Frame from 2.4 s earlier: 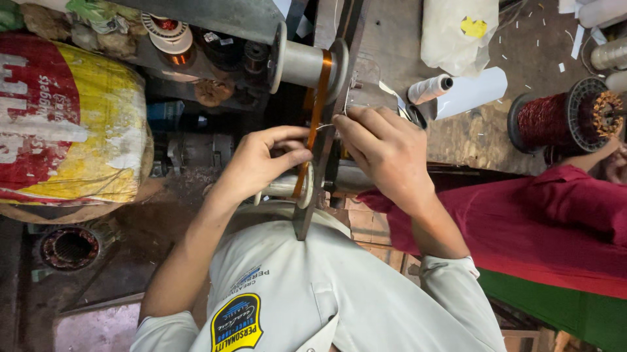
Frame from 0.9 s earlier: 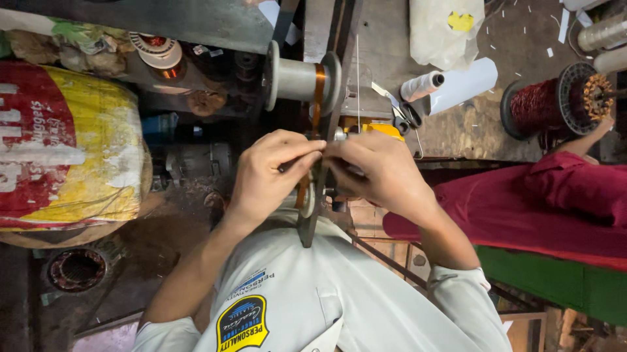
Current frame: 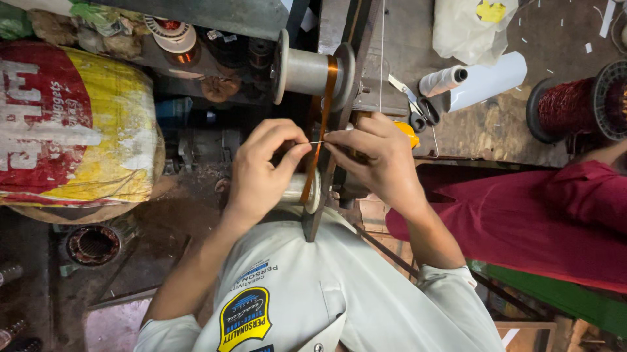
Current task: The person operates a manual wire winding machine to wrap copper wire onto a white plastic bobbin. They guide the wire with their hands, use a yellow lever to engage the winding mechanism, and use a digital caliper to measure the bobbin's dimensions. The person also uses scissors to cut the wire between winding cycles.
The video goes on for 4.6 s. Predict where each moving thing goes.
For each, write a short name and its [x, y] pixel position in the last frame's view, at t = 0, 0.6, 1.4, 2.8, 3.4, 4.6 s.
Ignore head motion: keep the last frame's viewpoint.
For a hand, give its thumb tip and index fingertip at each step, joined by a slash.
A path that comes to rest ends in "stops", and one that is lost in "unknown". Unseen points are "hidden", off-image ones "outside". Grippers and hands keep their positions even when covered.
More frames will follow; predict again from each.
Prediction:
length of white thread: [380, 98] [366, 92] [372, 98] [377, 96] [376, 103] [361, 111]
left hand: [307, 146]/[299, 137] [316, 161]/[315, 151] [315, 155]/[311, 143] [321, 159]/[320, 145] [319, 162]/[311, 152] [313, 172]/[319, 155]
right hand: [330, 151]/[330, 136] [328, 144]/[315, 115] [327, 159]/[326, 142] [336, 157]/[338, 149] [339, 164]/[338, 153] [332, 187]/[326, 167]

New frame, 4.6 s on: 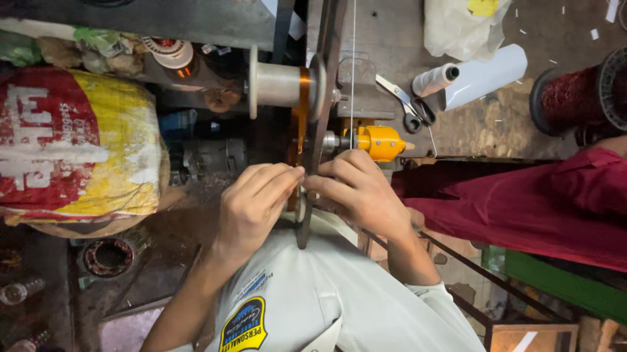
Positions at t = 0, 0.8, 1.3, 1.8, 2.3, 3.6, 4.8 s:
scissors with black handles: [408, 102] [405, 98] [447, 202] [320, 249] [294, 202] [437, 68] [426, 96]
length of white thread: [352, 112] [325, 128] [329, 137] [331, 161] [336, 144] [366, 7] hidden
metal winding arm with two bobbins and copper coil: [309, 135] [309, 135] [309, 135] [309, 135] [309, 135] [309, 135] [325, 121]
left hand: [293, 183]/[297, 166] [290, 185]/[284, 178] [285, 182]/[277, 178] [285, 188]/[279, 181] [286, 178]/[280, 173] [429, 135]/[430, 121] [292, 181]/[287, 168]
right hand: [314, 197]/[304, 178] [415, 121]/[418, 105] [413, 237]/[418, 219] [341, 310]/[324, 285] [294, 254]/[285, 231] [447, 98]/[453, 71] [428, 164]/[430, 150]

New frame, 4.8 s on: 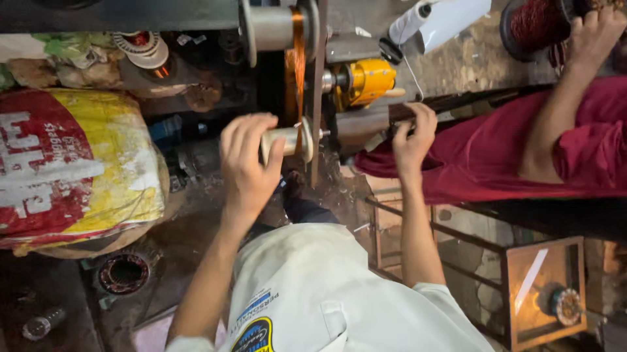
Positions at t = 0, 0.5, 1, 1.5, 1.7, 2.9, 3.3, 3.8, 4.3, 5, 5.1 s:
metal winding arm with two bobbins and copper coil: [306, 83] [313, 68] [301, 15] [300, 15] [305, 16] [317, 22] [321, 23] [325, 24] [325, 27] [319, 37] [318, 35]
left hand: [284, 136]/[277, 125] [301, 112]/[298, 102] [330, 61]/[279, 20] [337, 66]/[285, 38] [337, 68]/[291, 41] [365, 89]/[315, 51] [363, 91]/[319, 66] [356, 90]/[361, 90] [359, 117]/[343, 109] [341, 94]/[301, 76] [342, 92]/[296, 75]
right hand: [408, 121]/[408, 106] [363, 168]/[359, 161] outside outside outside outside [300, 22]/[302, 7] [323, 9]/[307, 11] outside/[305, 13] [341, 10]/[302, 27] [347, 4]/[301, 28]

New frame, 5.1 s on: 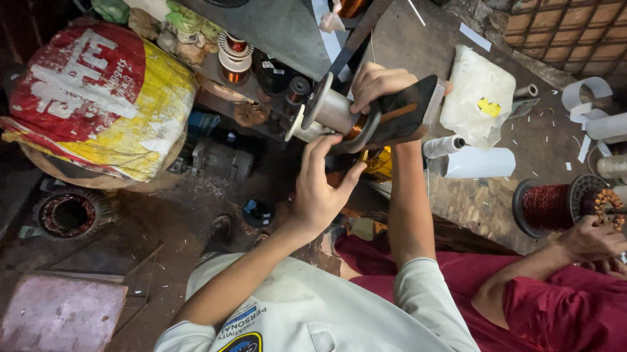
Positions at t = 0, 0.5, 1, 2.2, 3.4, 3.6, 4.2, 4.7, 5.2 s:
metal winding arm with two bobbins and copper coil: [362, 121] [358, 121] [357, 128] [357, 114] [356, 143] [357, 141] [352, 139] [357, 131] [360, 136]
left hand: [360, 166]/[334, 136] [357, 161]/[337, 140] [365, 173]/[348, 135] [286, 161]/[298, 149] [362, 189]/[345, 160] [363, 190]/[344, 159] [364, 185]/[344, 149] [364, 179]/[348, 149] [314, 205]/[317, 197]
right hand: [395, 106]/[356, 107] [380, 109]/[359, 109] [415, 129]/[360, 118] [352, 159]/[343, 156] [398, 97]/[365, 137] [393, 97]/[364, 137] [383, 100]/[365, 136] [403, 86]/[371, 119] [335, 235]/[369, 193]

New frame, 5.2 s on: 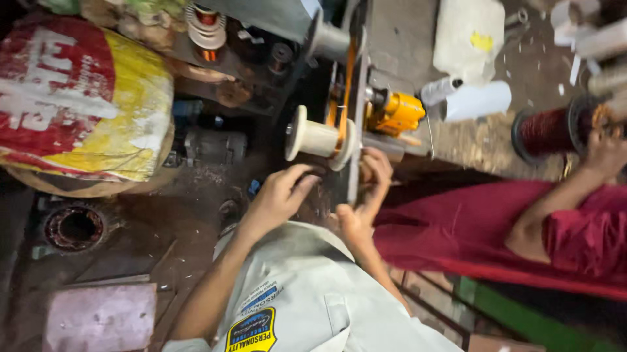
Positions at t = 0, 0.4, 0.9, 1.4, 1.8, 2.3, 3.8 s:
metal winding arm with two bobbins and copper coil: [348, 96] [348, 100] [374, 102] [358, 102] [347, 109] [361, 91] [333, 71]
yellow crank handle: [409, 140] [409, 140] [409, 140] [409, 140] [409, 140] hidden [396, 140]
left hand: [312, 179]/[314, 169] [304, 196]/[311, 195] [312, 184]/[314, 186] [295, 237]/[307, 227] [279, 259]/[290, 250] [293, 201]/[296, 205] [285, 197]/[287, 201]
right hand: [340, 206]/[367, 155] [337, 198]/[335, 166] [380, 179]/[397, 139] [377, 211]/[361, 179] [347, 217]/[339, 193] [415, 161]/[422, 132] [401, 159]/[404, 156]

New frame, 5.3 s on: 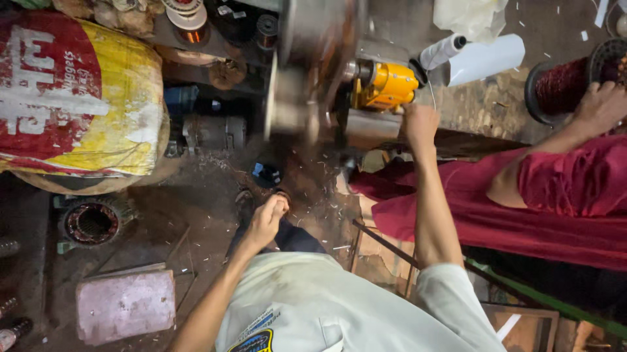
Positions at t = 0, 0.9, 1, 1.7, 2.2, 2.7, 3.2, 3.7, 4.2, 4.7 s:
metal winding arm with two bobbins and copper coil: [318, 68] [326, 69] [325, 68] [324, 67] [323, 61] [318, 70] [314, 64] [322, 60] [321, 55] [320, 69]
yellow crank handle: [402, 109] [424, 71] [420, 82] [438, 89] [399, 96] [435, 96] [405, 91] [434, 107] [407, 93] [426, 121]
right hand: [403, 112]/[407, 110] [428, 66]/[430, 64] [416, 83]/[418, 80] [466, 64]/[466, 79] [402, 107]/[406, 105] [458, 78]/[461, 90] [399, 97]/[404, 94] [470, 85]/[466, 109] [408, 82]/[412, 84] [458, 109]/[454, 133]

